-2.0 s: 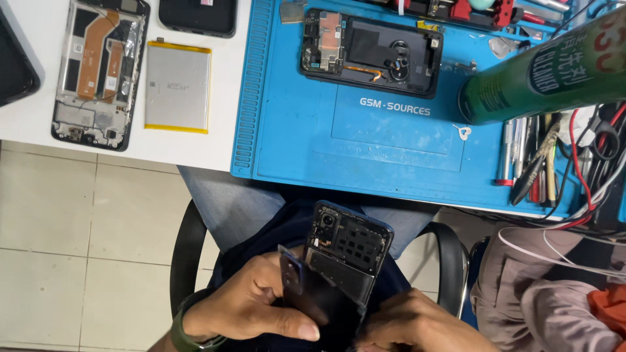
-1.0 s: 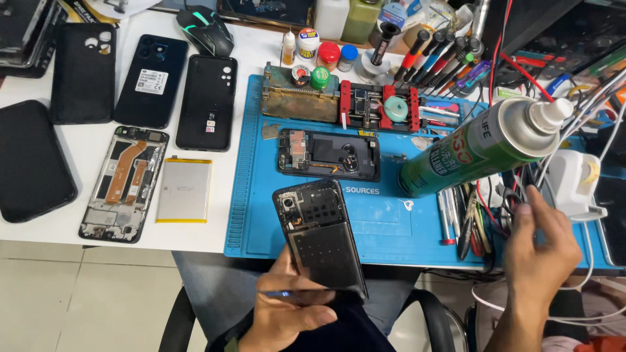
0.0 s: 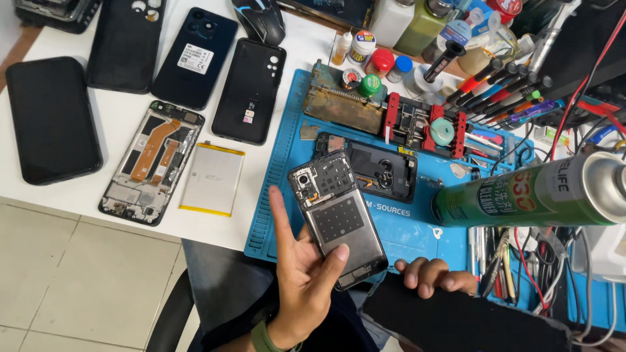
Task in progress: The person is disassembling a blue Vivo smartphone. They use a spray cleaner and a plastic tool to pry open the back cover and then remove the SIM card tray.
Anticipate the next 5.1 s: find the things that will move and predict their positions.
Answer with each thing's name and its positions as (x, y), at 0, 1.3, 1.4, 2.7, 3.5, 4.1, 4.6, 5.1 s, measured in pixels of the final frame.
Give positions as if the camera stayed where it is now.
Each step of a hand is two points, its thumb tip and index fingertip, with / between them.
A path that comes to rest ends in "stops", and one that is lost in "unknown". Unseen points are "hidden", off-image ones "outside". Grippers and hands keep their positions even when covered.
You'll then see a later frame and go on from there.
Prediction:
opened smartphone body with silver battery: (338, 220) (350, 242) (384, 263) (360, 245) (358, 238) stops
phone back cover with blue camera surround: (460, 321) (502, 259) (499, 257) (318, 168) stops
silver screwdriver with red cap: (472, 254) (472, 254) (472, 254) (472, 254) (469, 266) (379, 212) (368, 201) (365, 202)
left hand: (343, 252)/(272, 196) (345, 294)/(307, 193) (396, 323)/(354, 219) (337, 283)/(314, 215) (337, 275)/(315, 205) (336, 269)/(314, 210) stops
right hand: (468, 303)/(448, 291) (498, 299)/(517, 299) (496, 295)/(512, 302) (437, 273)/(441, 273) (481, 274)/(483, 277) (383, 209)/(384, 192) (355, 214)/(352, 193) (349, 215)/(353, 204)

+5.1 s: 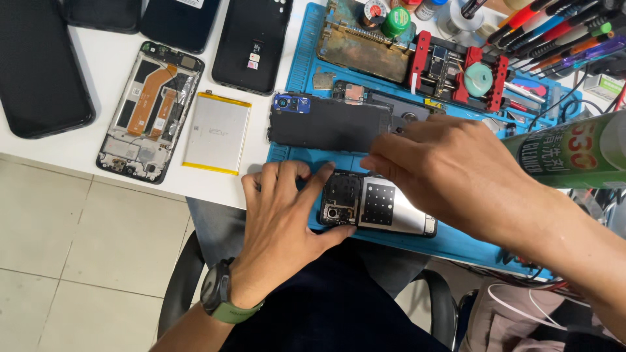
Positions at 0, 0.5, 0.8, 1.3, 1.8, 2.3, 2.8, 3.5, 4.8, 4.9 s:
silver screwdriver with red cap: (390, 162) (387, 163) (385, 170) (388, 192) (386, 191) (379, 116) (391, 195) (383, 209) (376, 217) (380, 218)
left hand: (355, 234)/(331, 172) (359, 239)/(331, 169) (346, 190)/(345, 166) (324, 150)/(328, 150) (321, 131)/(345, 122) (343, 138)/(345, 122) (315, 133)/(343, 125) (339, 203)/(348, 192) (354, 232)/(348, 198) (354, 231)/(348, 197)
right hand: (372, 176)/(377, 164) (374, 181)/(383, 161) (396, 176)/(401, 181) (395, 198)/(399, 199) (397, 196)/(404, 203) (389, 116)/(390, 118) (400, 195)/(403, 197) (394, 222)/(397, 220) (392, 238)/(392, 234) (379, 232)/(383, 222)

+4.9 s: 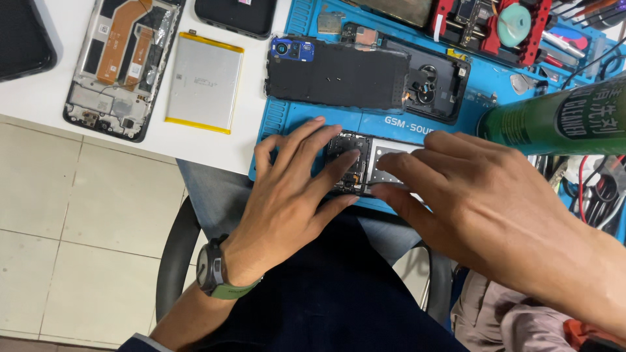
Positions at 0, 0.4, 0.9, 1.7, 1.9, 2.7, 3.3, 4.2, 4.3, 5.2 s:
silver screwdriver with red cap: (393, 186) (383, 182) (382, 184) (421, 174) (420, 177) (420, 182) (423, 182) (448, 185) (448, 185) (453, 191)
left hand: (361, 201)/(356, 162) (361, 200)/(357, 165) (361, 201)/(356, 169) (322, 90)/(338, 77) (308, 112)/(346, 74) (375, 201)/(368, 163) (348, 170)/(367, 162) (336, 161)/(359, 164) (338, 163)/(363, 160) (329, 159)/(372, 147)
right hand: (389, 202)/(395, 191) (386, 208)/(393, 187) (384, 205)/(402, 188) (440, 183)/(435, 174) (436, 189)/(432, 181) (444, 191)/(431, 187) (450, 189)/(436, 188) (483, 195)/(469, 192) (484, 196)/(472, 192) (486, 203)/(471, 198)

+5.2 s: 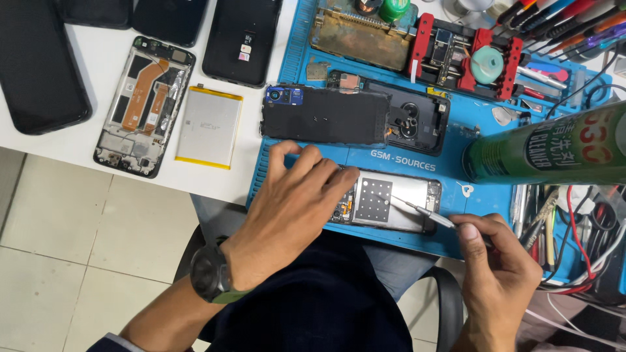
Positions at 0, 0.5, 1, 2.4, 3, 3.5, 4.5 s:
silver screwdriver with red cap: (437, 218) (437, 219) (435, 216) (379, 219) (332, 218) hidden hidden
left hand: (314, 190)/(351, 178) (343, 185)/(344, 193) (275, 111)/(324, 113) (333, 224)/(318, 160) (325, 226)/(314, 172) (330, 226)/(316, 168) (346, 249)/(345, 210)
right hand: (468, 230)/(455, 225) (469, 233)/(456, 226) (467, 234)/(457, 225) (391, 223)/(401, 224) (342, 236)/(337, 222) (367, 226)/(347, 217) (384, 228)/(386, 241)

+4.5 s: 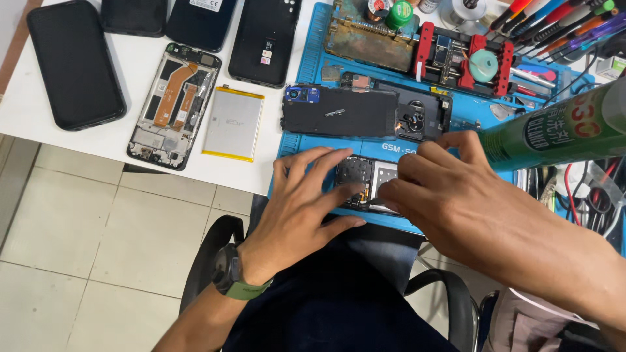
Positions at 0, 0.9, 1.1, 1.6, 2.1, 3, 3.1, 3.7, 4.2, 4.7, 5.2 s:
silver screwdriver with red cap: hidden (428, 194) (434, 174) (393, 155) (381, 154) (375, 148) (379, 149) (406, 157) (371, 168) (365, 152) (363, 150)
left hand: (366, 227)/(362, 195) (357, 202)/(381, 206) (374, 204)/(379, 205) (282, 125)/(328, 115) (299, 115)/(336, 109) (328, 162)/(360, 152) (333, 162)/(363, 134) (355, 148)/(377, 146) (279, 123)/(328, 117) (283, 125)/(321, 117) (290, 126)/(334, 115)
right hand: (401, 205)/(404, 217) (449, 208)/(446, 200) (452, 187)/(453, 174) (404, 162)/(400, 154) (387, 157)/(396, 155) (367, 159)/(370, 143) (370, 160)/(370, 144) (425, 169)/(412, 167) (391, 177)/(382, 174) (381, 157)/(372, 158) (362, 154)/(374, 153)

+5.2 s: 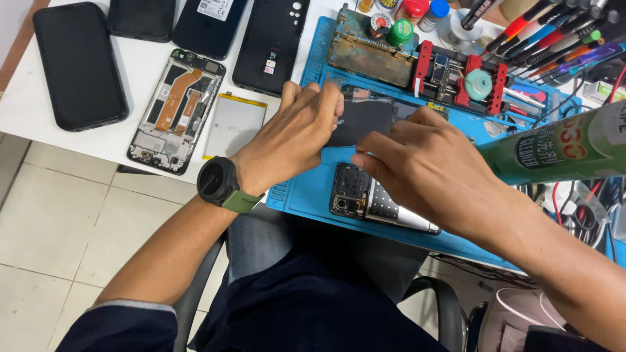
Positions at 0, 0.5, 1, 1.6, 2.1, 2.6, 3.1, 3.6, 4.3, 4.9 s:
left hand: (291, 133)/(335, 124) (293, 154)/(331, 144) (318, 156)/(351, 139) (363, 163)/(360, 165) (275, 123)/(319, 118) (293, 126)/(335, 123) (318, 157)/(332, 156) (321, 203)/(335, 192) (323, 203)/(332, 193) (321, 203)/(337, 195)
right hand: (362, 164)/(373, 163) (354, 166)/(364, 160) (355, 169)/(359, 155) (369, 202)/(370, 212) (368, 198)/(371, 207) (366, 198)/(372, 209) (369, 196)/(373, 205) (368, 200)/(364, 206) (347, 202)/(361, 208) (340, 198)/(358, 197)

